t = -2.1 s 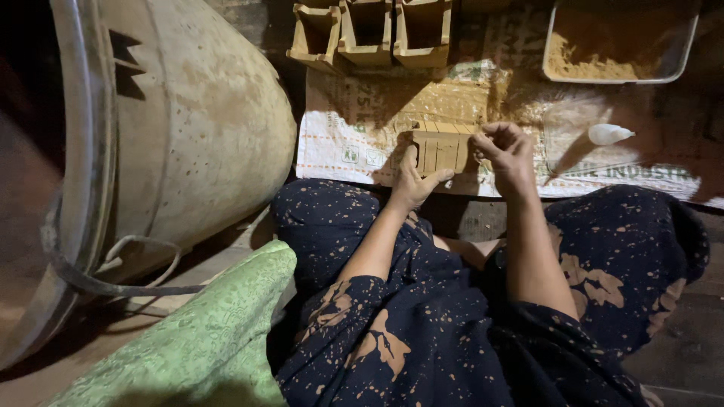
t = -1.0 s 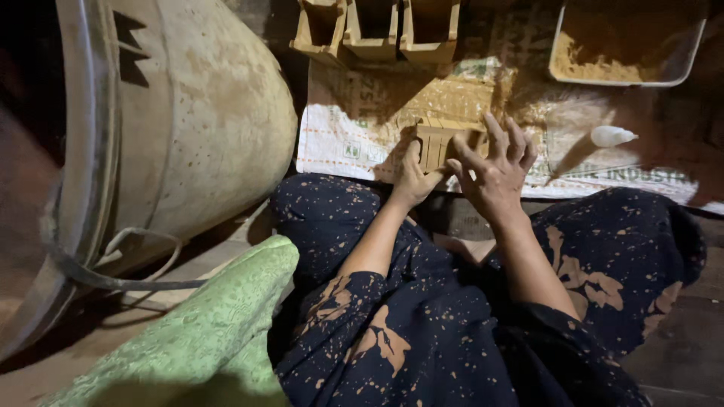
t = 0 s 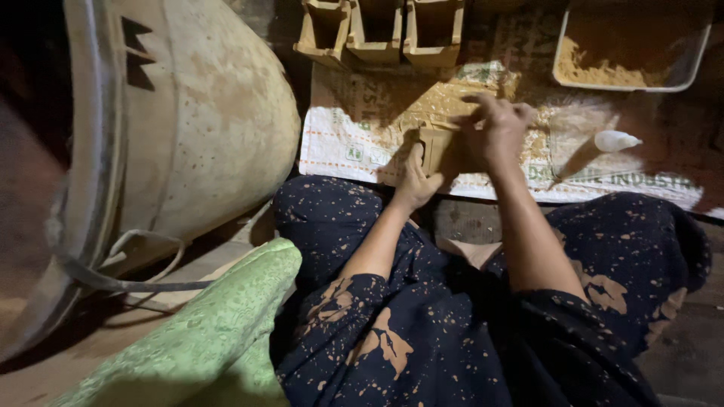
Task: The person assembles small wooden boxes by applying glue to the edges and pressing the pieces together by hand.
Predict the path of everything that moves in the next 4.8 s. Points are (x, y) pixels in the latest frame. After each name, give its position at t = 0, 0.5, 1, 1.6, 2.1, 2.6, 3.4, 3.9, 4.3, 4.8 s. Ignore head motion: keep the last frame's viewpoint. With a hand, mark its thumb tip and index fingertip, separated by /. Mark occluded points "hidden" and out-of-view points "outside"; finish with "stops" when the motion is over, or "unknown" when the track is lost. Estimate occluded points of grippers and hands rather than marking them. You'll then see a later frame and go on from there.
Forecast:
left hand: (434, 175)/(428, 158) (454, 172)/(430, 163) (454, 173)/(430, 163) (444, 172)/(440, 158) (426, 183)/(423, 146) (445, 174)/(432, 158) (448, 171)/(441, 152) (434, 181)/(438, 155) (445, 172)/(431, 159) (457, 175)/(430, 167)
right hand: (460, 121)/(464, 101) (500, 131)/(508, 126) (494, 121)/(497, 118) (454, 134)/(456, 129) (446, 139)/(448, 122) (489, 109)/(486, 102) (446, 139)/(448, 133) (442, 116)/(449, 110) (485, 103)/(486, 99) (508, 134)/(518, 136)

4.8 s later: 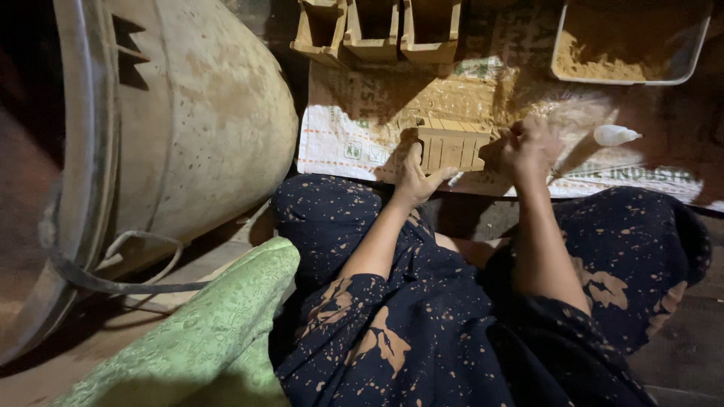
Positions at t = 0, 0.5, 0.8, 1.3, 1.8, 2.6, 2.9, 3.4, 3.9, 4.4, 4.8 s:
small white glue bottle: (614, 136) (614, 136) (614, 136) (614, 136) (614, 136) (614, 136) (621, 136) (481, 142) (435, 150) (427, 151) (426, 153)
left hand: (453, 173)/(426, 166) (453, 173)/(427, 165) (452, 175)/(425, 168) (450, 169)/(426, 161) (446, 167)/(428, 158) (456, 171)/(437, 150) (453, 174)/(435, 153) (454, 169)/(437, 154) (456, 175)/(430, 145) (445, 163)/(434, 150) (443, 171)/(429, 153)
right hand: (504, 132)/(513, 133) (489, 137)/(499, 126) (484, 135)/(499, 121) (501, 160)/(509, 162) (484, 142)/(470, 139) (580, 144)/(631, 139) (612, 122)/(632, 131) (478, 145)/(492, 136) (450, 160)/(450, 151) (441, 157)/(438, 154) (441, 162)/(437, 157)

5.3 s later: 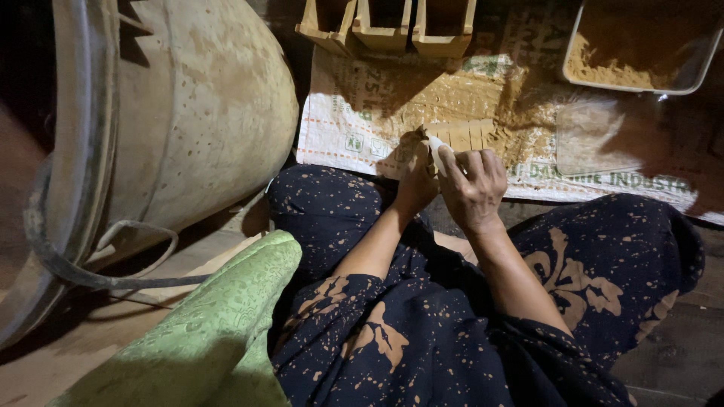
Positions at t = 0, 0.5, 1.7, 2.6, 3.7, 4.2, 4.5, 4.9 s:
small grooved wooden box: (458, 140) (459, 140) (455, 144) (455, 144) (440, 132) (437, 132) (438, 132) (449, 137)
small white glue bottle: (438, 151) (439, 152) (470, 146) (490, 143) (478, 169) (462, 164) stops
left hand: (447, 171)/(434, 146) (448, 171)/(435, 147) (464, 169)/(440, 140) (462, 165)/(444, 148) (447, 159)/(423, 138) (446, 158)/(423, 137) (438, 165)/(416, 137) (451, 169)/(443, 158)
right hand: (445, 159)/(442, 155) (446, 159)/(441, 155) (479, 156)/(471, 149) (500, 154)/(492, 144) (462, 176)/(480, 174) (459, 181)/(467, 170) (464, 182)/(474, 170) (463, 175)/(471, 163)

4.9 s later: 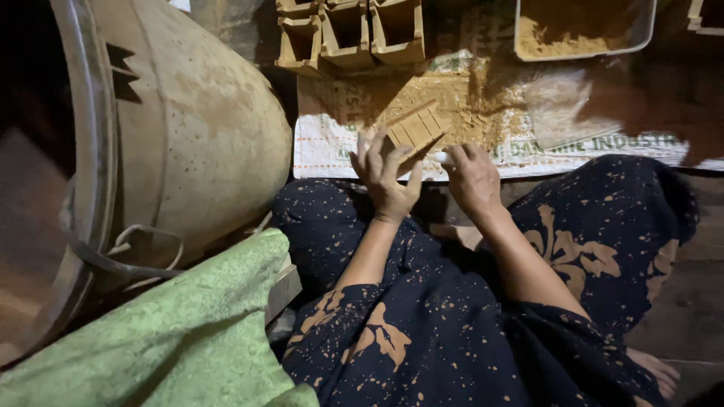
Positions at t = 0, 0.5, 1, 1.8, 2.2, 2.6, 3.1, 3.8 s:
small grooved wooden box: (414, 130) (414, 130) (414, 130) (411, 131) (411, 131) (377, 119) (358, 116) (411, 120)
small white glue bottle: (443, 157) (441, 158) (603, 95) (614, 95) (605, 101) (589, 114) stops
left hand: (422, 159)/(411, 150) (424, 158)/(416, 160) (343, 156)/(332, 145) (416, 161)/(401, 167) (416, 159)/(396, 170) (383, 148)/(379, 147) (372, 143)/(367, 145) (418, 150)/(408, 152)
right hand: (444, 166)/(448, 153) (444, 166)/(447, 155) (584, 102)/(583, 90) (618, 98)/(629, 80) (606, 100)/(614, 84) (620, 117)/(643, 84) (415, 156)/(414, 129) (495, 131)/(489, 104)

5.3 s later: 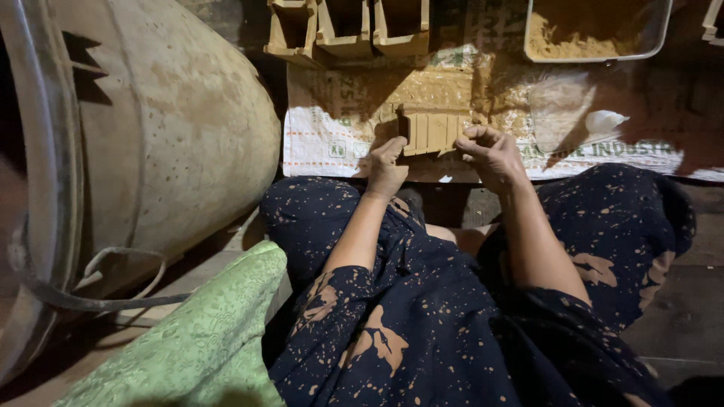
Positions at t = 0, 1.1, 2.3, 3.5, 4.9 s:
right hand: (456, 141)/(466, 135) (485, 137)/(486, 132) (416, 158)/(424, 142) (473, 128)/(476, 139) (454, 141)/(459, 136)

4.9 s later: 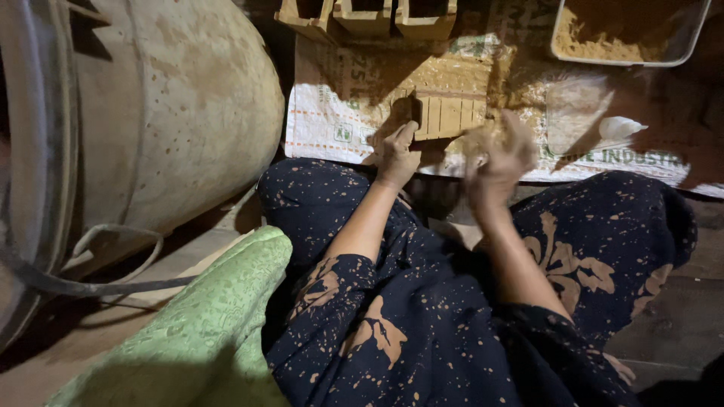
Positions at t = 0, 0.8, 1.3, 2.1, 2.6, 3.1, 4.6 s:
right hand: (467, 136)/(473, 131) (523, 128)/(529, 130) (500, 116)/(506, 114) (440, 128)/(457, 106) (517, 115)/(522, 107) (520, 119)/(522, 121) (475, 120)/(489, 117)

